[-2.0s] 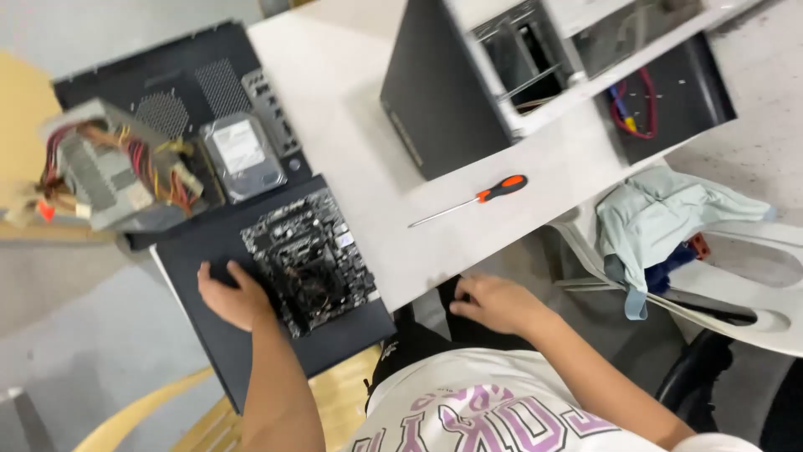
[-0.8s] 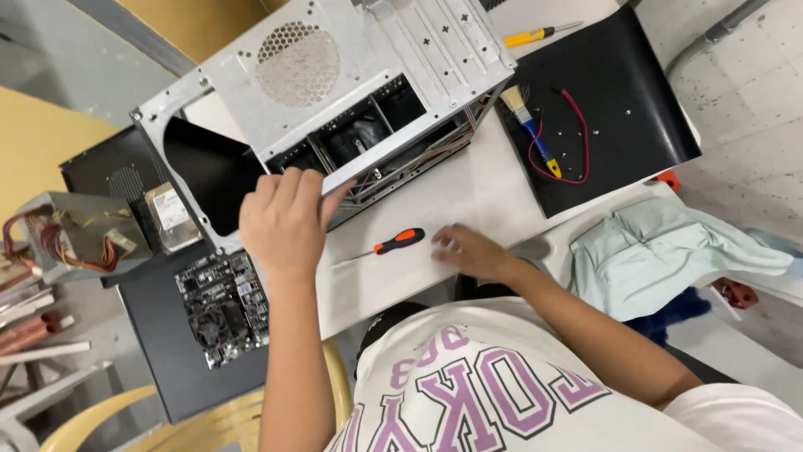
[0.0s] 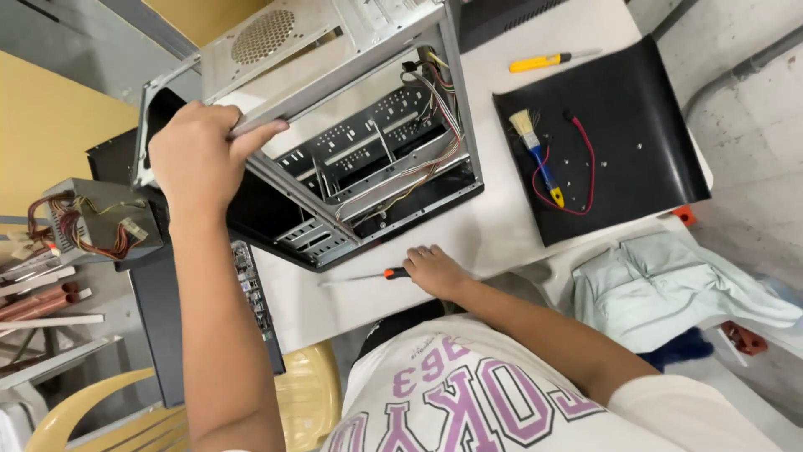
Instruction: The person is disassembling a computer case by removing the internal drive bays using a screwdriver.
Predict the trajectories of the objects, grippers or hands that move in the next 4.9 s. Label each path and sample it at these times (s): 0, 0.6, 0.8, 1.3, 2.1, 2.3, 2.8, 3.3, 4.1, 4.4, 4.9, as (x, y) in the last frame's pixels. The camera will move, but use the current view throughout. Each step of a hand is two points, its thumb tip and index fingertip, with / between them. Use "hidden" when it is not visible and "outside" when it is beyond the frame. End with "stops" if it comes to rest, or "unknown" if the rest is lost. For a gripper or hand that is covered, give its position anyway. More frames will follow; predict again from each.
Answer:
open metal computer case: (326, 138) (341, 145) (348, 174) (345, 168) (327, 226) (319, 224) (326, 211) (353, 208) (380, 205) stops
orange and black screwdriver: (390, 274) (524, 295) (534, 285) (488, 210) (448, 180) (439, 187) (311, 249) (246, 224) (285, 231) stops
bundle of multicolored wires: (439, 107) (439, 107) (439, 107) (439, 107) (439, 107) (439, 107) (439, 107) (439, 107) (418, 118) (413, 120) (427, 119)
left hand: (281, 123)/(234, 151) (268, 46)/(246, 57) (287, 86)/(248, 112) (253, 114)/(250, 141) (269, 231)/(230, 221) (289, 213)/(260, 190) (279, 202)/(302, 219) (251, 237)/(244, 230) (249, 146)/(239, 131) (266, 153)/(263, 130) (266, 146)/(262, 131)
right hand: (414, 277)/(409, 264) (525, 298)/(531, 289) (528, 293)/(529, 288) (448, 226)/(453, 215) (426, 198)/(443, 195) (416, 204)/(434, 196) (300, 269)/(315, 253) (300, 260)/(312, 256) (310, 141)/(324, 121) (334, 133)/(345, 131) (363, 124)/(365, 125)

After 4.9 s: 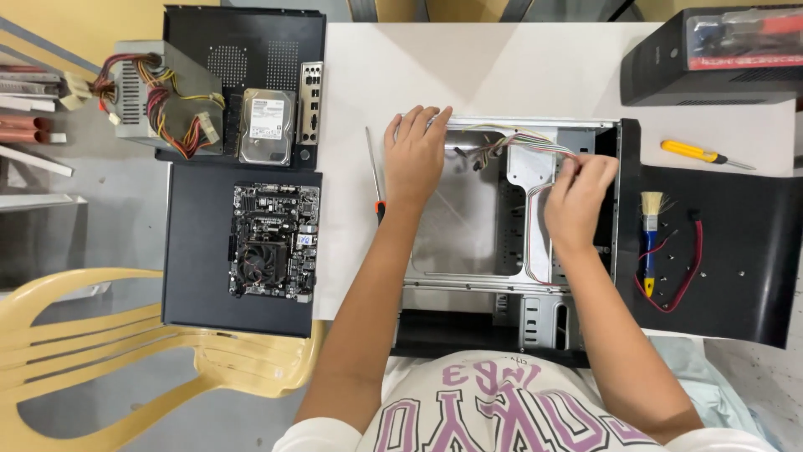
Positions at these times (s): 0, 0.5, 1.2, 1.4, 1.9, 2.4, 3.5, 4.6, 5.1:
bundle of multicolored wires: (542, 144) (544, 230) (682, 156) (685, 144) (600, 142) (545, 163) (567, 127) (560, 140) (560, 140)
left hand: (441, 129)/(446, 111) (437, 130)/(448, 110) (461, 146)/(453, 114) (463, 149)/(454, 113) (540, 190)/(533, 183) (547, 193)/(540, 185) (523, 257)/(504, 263) (529, 237)/(518, 240) (548, 246)/(515, 248)
right hand: (570, 163)/(572, 165) (562, 235)/(562, 229) (692, 173)/(690, 171) (696, 181)/(694, 172) (612, 179)/(611, 174) (577, 191)/(576, 185) (555, 190)/(563, 201) (536, 249)/(550, 253) (544, 267)/(555, 274)

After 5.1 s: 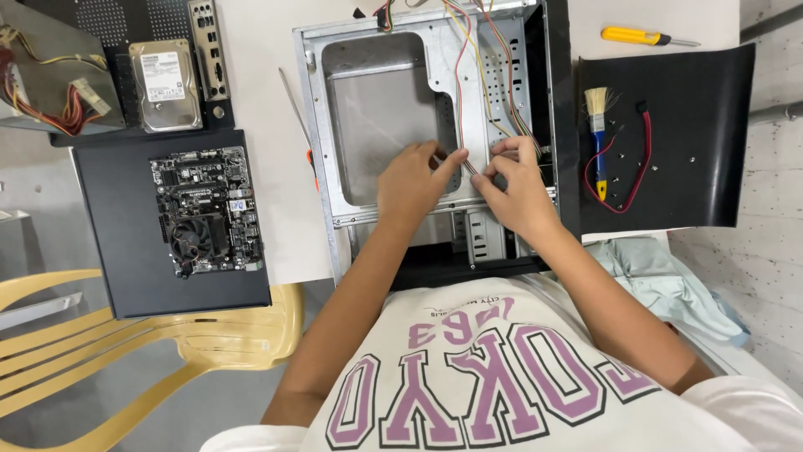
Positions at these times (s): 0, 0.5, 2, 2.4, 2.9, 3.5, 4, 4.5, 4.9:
open metal computer case: (442, 141) (442, 141) (442, 141) (442, 141) (442, 141) (445, 145) (395, 121) (406, 132) (443, 112)
orange and black screwdriver: (310, 156) (310, 156) (310, 156) (310, 156) (310, 156) (310, 156) (310, 156) (306, 171) (282, 226)
left hand: (467, 148)/(443, 162) (472, 144)/(459, 143) (478, 125)/(457, 128) (438, 98)/(446, 107) (451, 101)/(450, 100) (351, 179)/(299, 158) (366, 201)/(336, 202) (342, 192)/(310, 189) (296, 253)/(299, 256)
right hand: (477, 176)/(490, 183) (467, 166)/(482, 173) (492, 162)/(493, 158) (575, 133)/(574, 129) (640, 116)/(634, 107) (544, 180)/(567, 175) (478, 109)/(492, 60) (395, 262)/(389, 223) (430, 252)/(422, 211)

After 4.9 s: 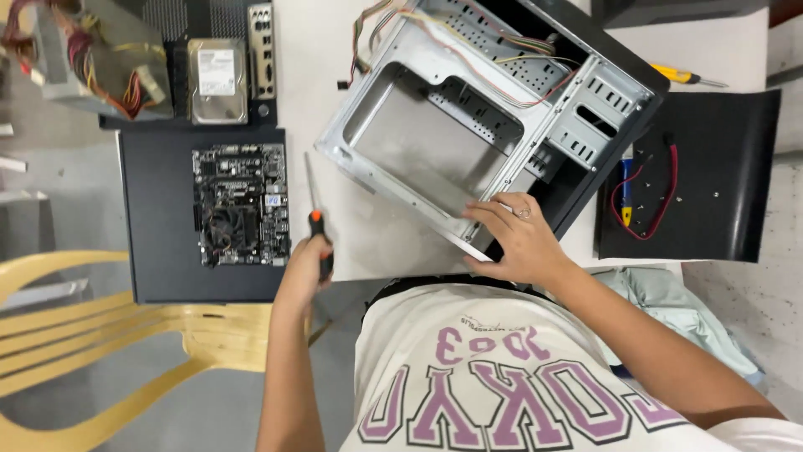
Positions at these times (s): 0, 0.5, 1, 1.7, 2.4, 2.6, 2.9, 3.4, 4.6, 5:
open metal computer case: (496, 119) (509, 123) (505, 135) (518, 101) (519, 101) (520, 108) (519, 108) (518, 107) (484, 141) (475, 156)
orange and black screwdriver: (316, 220) (329, 185) (441, 193) (552, 123) (580, 104) (582, 113) (587, 115) (587, 114) (529, 171) (536, 178)
left hand: (331, 245)/(331, 249) (339, 248)/(345, 220) (472, 280)/(460, 232) (553, 14)/outside (565, 22)/outside (555, 25)/outside (557, 24)/outside (554, 26)/outside (522, 73)/(502, 36) (511, 92)/(489, 47)
right hand: (464, 254)/(461, 213) (444, 226)/(459, 212) (497, 256)/(501, 225) (538, 171)/(550, 143) (557, 154)/(577, 131) (563, 161)/(581, 136) (562, 163)/(581, 138) (564, 161)/(583, 138) (502, 213)/(525, 200) (509, 219)/(529, 202)

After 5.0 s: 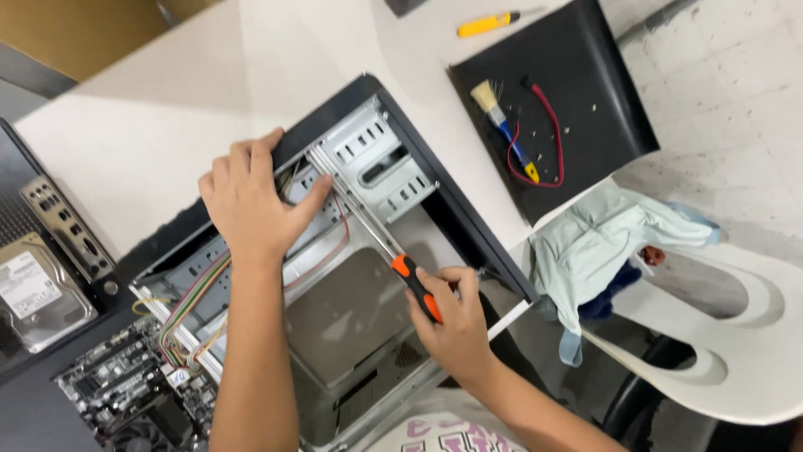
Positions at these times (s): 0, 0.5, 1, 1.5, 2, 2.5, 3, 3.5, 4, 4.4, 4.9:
orange and black screwdriver: (403, 265) (400, 258) (392, 256) (387, 254) (391, 256) (388, 256) (375, 262) (378, 258) (376, 261) (376, 261) (385, 256)
left hand: (328, 175)/(279, 136) (315, 177)/(280, 124) (313, 174)/(296, 146) (332, 174)/(325, 180) (335, 172)/(330, 174) (334, 170)/(329, 175) (325, 164)/(327, 178) (321, 161)/(328, 177) (324, 161)/(327, 179) (320, 156)/(331, 174) (331, 166)/(322, 172)
right hand: (413, 293)/(421, 270) (415, 287)/(417, 270) (400, 280)/(407, 262) (396, 278)/(403, 264) (399, 281)/(405, 271) (397, 281)/(402, 269) (393, 317)/(419, 283) (420, 304)/(390, 325) (389, 335)/(415, 320) (389, 329)/(407, 304) (399, 316)/(422, 294)

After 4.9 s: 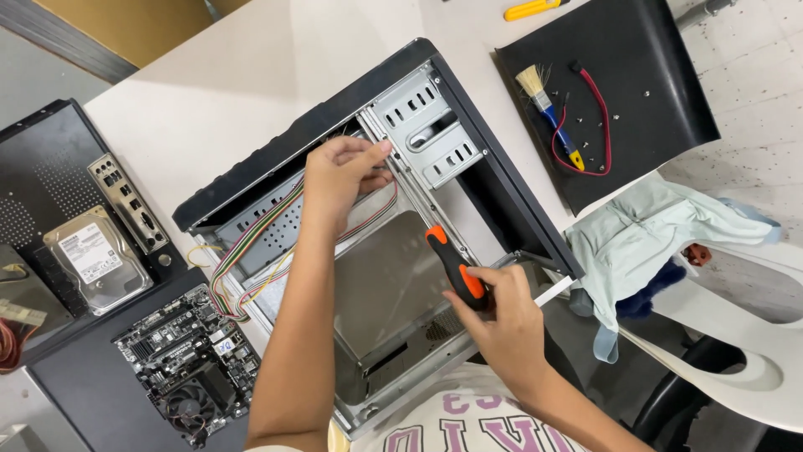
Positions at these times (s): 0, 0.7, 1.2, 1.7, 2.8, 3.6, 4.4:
orange and black screwdriver: (437, 235) (435, 236) (439, 237) (436, 236) (450, 222) (442, 229) (427, 237)
left hand: (387, 144)/(376, 151) (377, 138)/(374, 144) (378, 137)/(373, 140) (371, 135)/(368, 135) (383, 133)/(371, 139) (378, 133)/(367, 133) (371, 132)/(365, 128)
right hand: (448, 294)/(473, 274) (450, 302)/(474, 270) (450, 303)/(482, 276) (463, 289)/(481, 252) (468, 269)/(495, 248) (455, 281)/(490, 245) (459, 276)/(467, 257)

